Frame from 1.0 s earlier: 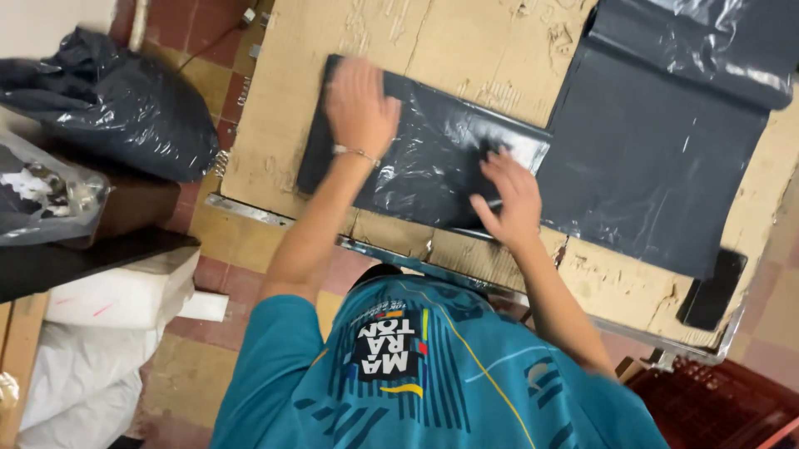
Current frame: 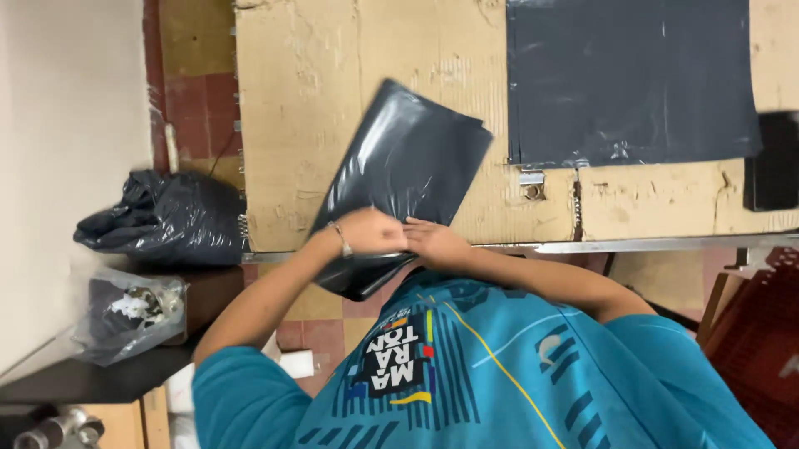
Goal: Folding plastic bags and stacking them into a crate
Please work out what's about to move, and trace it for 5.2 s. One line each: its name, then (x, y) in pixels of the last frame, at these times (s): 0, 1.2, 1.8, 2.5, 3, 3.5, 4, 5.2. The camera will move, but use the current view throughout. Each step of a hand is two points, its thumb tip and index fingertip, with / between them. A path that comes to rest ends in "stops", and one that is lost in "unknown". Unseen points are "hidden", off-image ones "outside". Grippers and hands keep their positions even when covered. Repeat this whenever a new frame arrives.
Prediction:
dark gray plastic bag: (399, 185) (364, 163) stops
dark gray plastic bag: (630, 75) (700, 33) (704, 27) outside (624, 31) (597, 33) (633, 8) (674, 112)
left hand: (400, 240)/(393, 241) (526, 122)/(548, 95) (528, 132)/(555, 121) (667, 301)/(662, 291) outside outside (568, 62)/(571, 49) (559, 220)/(543, 215)
right hand: (404, 258)/(395, 238) (571, 118)/(581, 126) (547, 186)/(548, 184) (745, 173)/(760, 166) outside outside outside (560, 215)/(563, 188)

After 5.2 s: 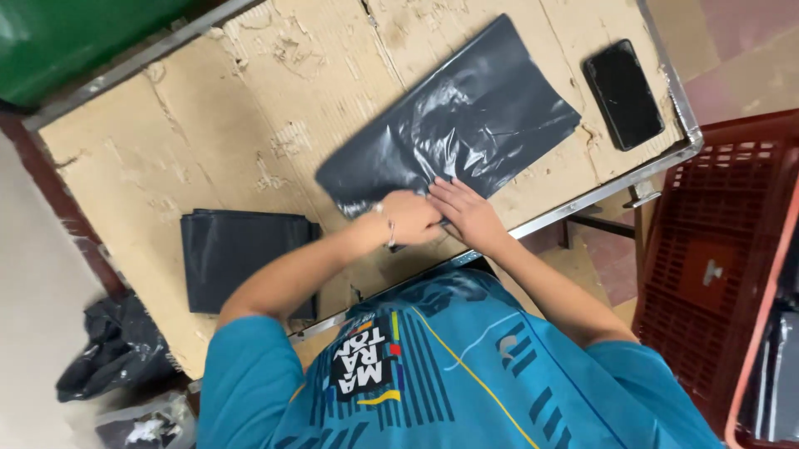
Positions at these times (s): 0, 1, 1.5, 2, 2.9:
dark gray plastic bag: (243, 258) (243, 258) (243, 258) (265, 264) (783, 289)
dark gray plastic bag: (456, 125) (517, 150) (242, 255) (259, 257) outside
left hand: (439, 225)/(427, 223) (479, 145)/(467, 136) (193, 272)/(169, 287) (222, 244)/(195, 244) (724, 240)/(758, 197)
right hand: (435, 223)/(427, 197) (536, 176)/(527, 174) (311, 252)/(306, 227) (295, 270)/(298, 232) outside

